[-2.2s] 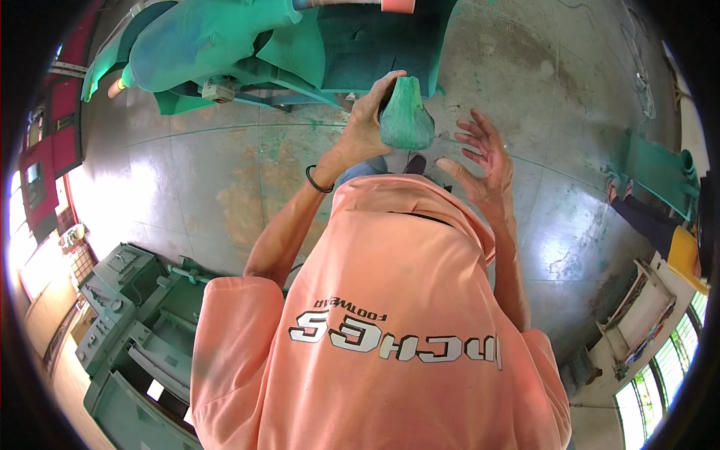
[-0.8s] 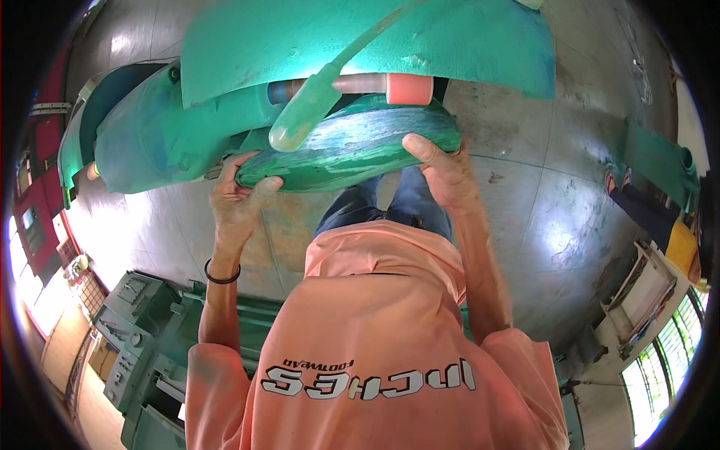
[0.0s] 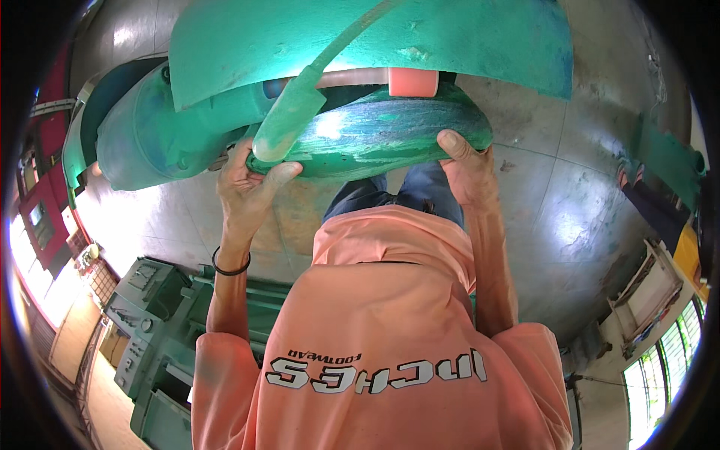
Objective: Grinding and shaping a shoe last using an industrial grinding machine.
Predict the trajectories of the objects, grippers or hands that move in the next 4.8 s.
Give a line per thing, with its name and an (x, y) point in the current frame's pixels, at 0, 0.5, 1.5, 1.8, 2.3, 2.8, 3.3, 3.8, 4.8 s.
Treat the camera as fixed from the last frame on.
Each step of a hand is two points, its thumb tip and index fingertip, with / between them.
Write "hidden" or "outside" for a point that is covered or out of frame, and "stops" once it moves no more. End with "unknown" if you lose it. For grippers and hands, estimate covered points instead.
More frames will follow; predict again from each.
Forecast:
green shoe last: (377, 133) (377, 140) (373, 136) (365, 140) (350, 141) (349, 142) (396, 180) (413, 174) (445, 134)
left hand: (294, 168)/(278, 137) (290, 179)/(271, 141) (291, 174)/(272, 138) (280, 177)/(260, 145) (264, 183)/(246, 155) (279, 196)/(265, 173) (408, 207)/(394, 133) (421, 195)/(417, 133) (455, 149)/(428, 93)
right hand: (442, 135)/(443, 109) (447, 147)/(449, 116) (443, 140)/(443, 112) (429, 141)/(428, 110) (398, 139)/(400, 105) (384, 150)/(391, 107) (386, 234)/(422, 142) (456, 215)/(485, 155) (441, 187)/(461, 124)

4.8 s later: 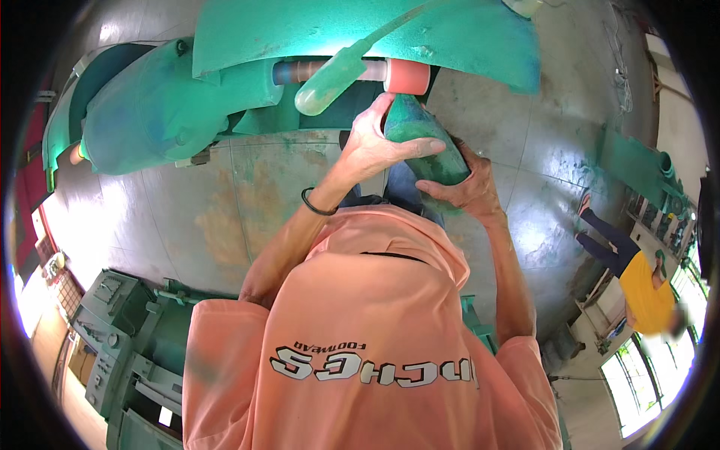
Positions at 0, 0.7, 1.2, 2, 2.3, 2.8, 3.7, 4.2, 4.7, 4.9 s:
green shoe last: (425, 137) (426, 141) (428, 139) (432, 133) (433, 133) (434, 130) (436, 132) (435, 128) (436, 131) (443, 142)
left hand: (435, 149)/(411, 101) (441, 157)/(411, 110) (438, 150)/(414, 103) (444, 141)/(413, 97) (443, 144)/(408, 99) (443, 136)/(409, 94) (441, 144)/(406, 95) (437, 139)/(398, 91) (433, 140)/(400, 97) (420, 146)/(396, 108)
right hand: (420, 187)/(438, 130) (432, 188)/(440, 129) (438, 184)/(443, 122) (444, 179)/(442, 115) (448, 180)/(444, 114) (451, 175)/(442, 107) (462, 173)/(448, 109) (463, 167)/(458, 109) (466, 170)/(465, 107) (534, 172)/(518, 142)

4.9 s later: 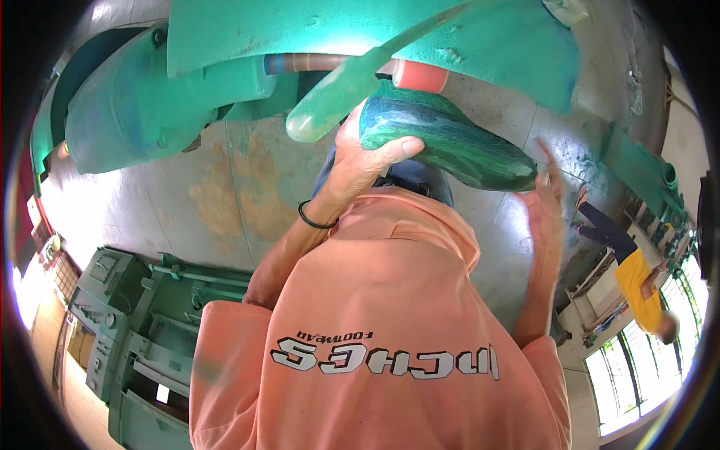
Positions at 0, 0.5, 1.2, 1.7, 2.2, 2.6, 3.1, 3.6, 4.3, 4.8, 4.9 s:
green shoe last: (444, 137) (432, 124) (423, 121) (427, 124) (427, 124) (439, 126) (452, 136) (420, 119) (417, 117) (413, 121) (409, 118)
left hand: (419, 141)/(395, 95) (395, 134)/(390, 104) (372, 128)/(365, 99) (386, 129)/(380, 96) (388, 129)/(378, 90) (408, 129)/(394, 84) (430, 140)/(417, 82) (380, 121)/(372, 91) (372, 121)/(363, 90) (345, 113)/(337, 78) (344, 108)/(339, 78)
right hand: (537, 177)/(523, 139) (533, 129)/(488, 123) (525, 134)/(479, 122) (530, 140)/(487, 126) (534, 144)/(488, 127) (542, 151)/(495, 133) (537, 175)/(497, 153) (523, 136)/(484, 124) (521, 134)/(480, 120) (516, 143)/(474, 129) (512, 140)/(472, 127)

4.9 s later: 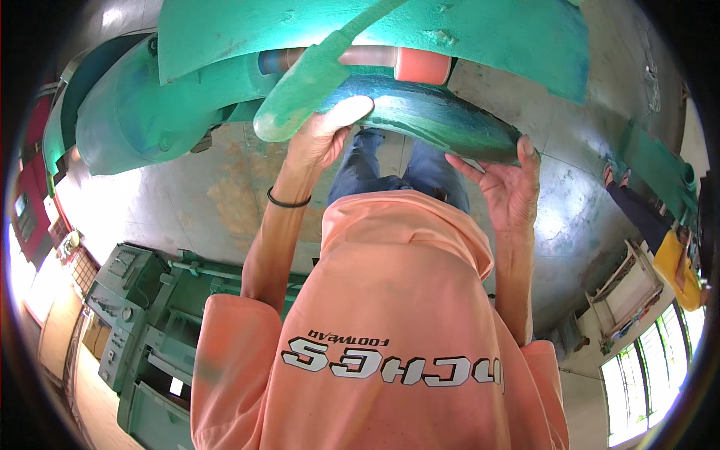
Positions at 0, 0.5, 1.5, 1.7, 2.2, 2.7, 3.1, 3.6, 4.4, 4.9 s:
green shoe last: (419, 115) (412, 110) (414, 110) (419, 112) (423, 120) (423, 115) (437, 120) (430, 114) (442, 115) (421, 112)
left hand: (352, 106)/(347, 75) (340, 101)/(336, 76) (325, 104)/(324, 76) (332, 106)/(330, 76) (357, 115)/(351, 75) (355, 109)/(351, 77) (386, 111)/(379, 72) (376, 98)/(369, 70) (395, 107)/(379, 65) (369, 100)/(357, 65)
right hand: (528, 137)/(486, 124) (516, 129)/(487, 119) (504, 128)/(483, 122) (510, 132)/(490, 129) (532, 144)/(493, 129) (530, 136)/(491, 122) (547, 155)/(504, 131) (540, 135)/(496, 121) (552, 141)/(507, 122) (537, 127)/(489, 114)

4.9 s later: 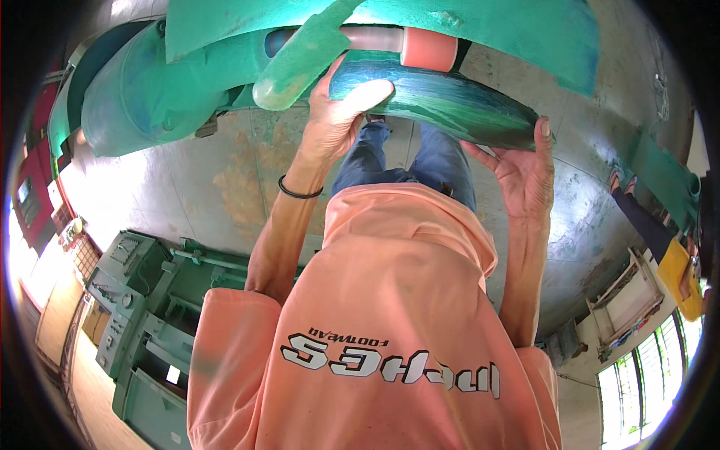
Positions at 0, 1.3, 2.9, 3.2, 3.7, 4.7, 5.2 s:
green shoe last: (433, 101) (459, 111) (442, 105) (447, 101) (466, 108) (449, 166) (444, 168)
left hand: (381, 87)/(370, 53) (418, 98)/(401, 62) (401, 98)/(385, 60) (404, 93)/(390, 56) (437, 94)/(411, 55) (425, 149)/(433, 105) (412, 117)/(446, 130)
right hand: (548, 122)/(500, 108) (564, 157)/(524, 131) (554, 124)/(514, 107) (559, 126)/(515, 107) (568, 144)/(526, 123) (502, 254)/(476, 197) (415, 209)/(447, 170)

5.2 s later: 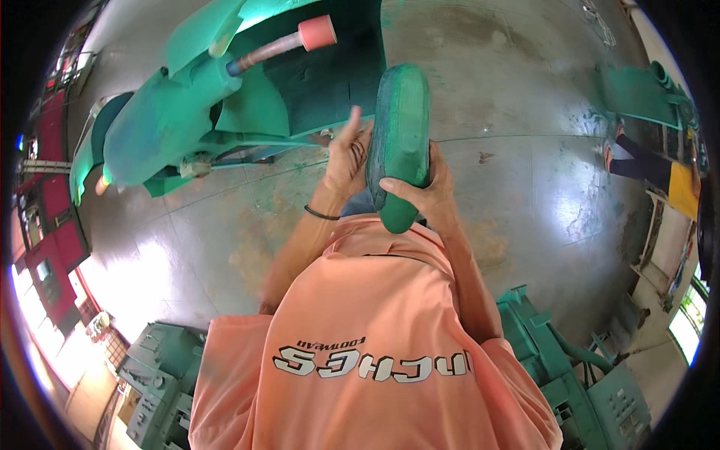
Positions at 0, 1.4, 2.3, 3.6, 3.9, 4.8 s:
green shoe last: (401, 141) (391, 130) (396, 89) (391, 92) (386, 92) (368, 95)
left hand: (356, 109)/(394, 117) (340, 126)/(341, 100) (369, 92)/(336, 85) (380, 86)/(337, 72) (373, 82)/(333, 72) (348, 103)/(317, 81)
right hand: (388, 183)/(408, 147) (494, 140)/(444, 138) (472, 61)/(441, 94) (475, 74)/(436, 104) (470, 71)/(433, 102) (456, 66)/(420, 95)

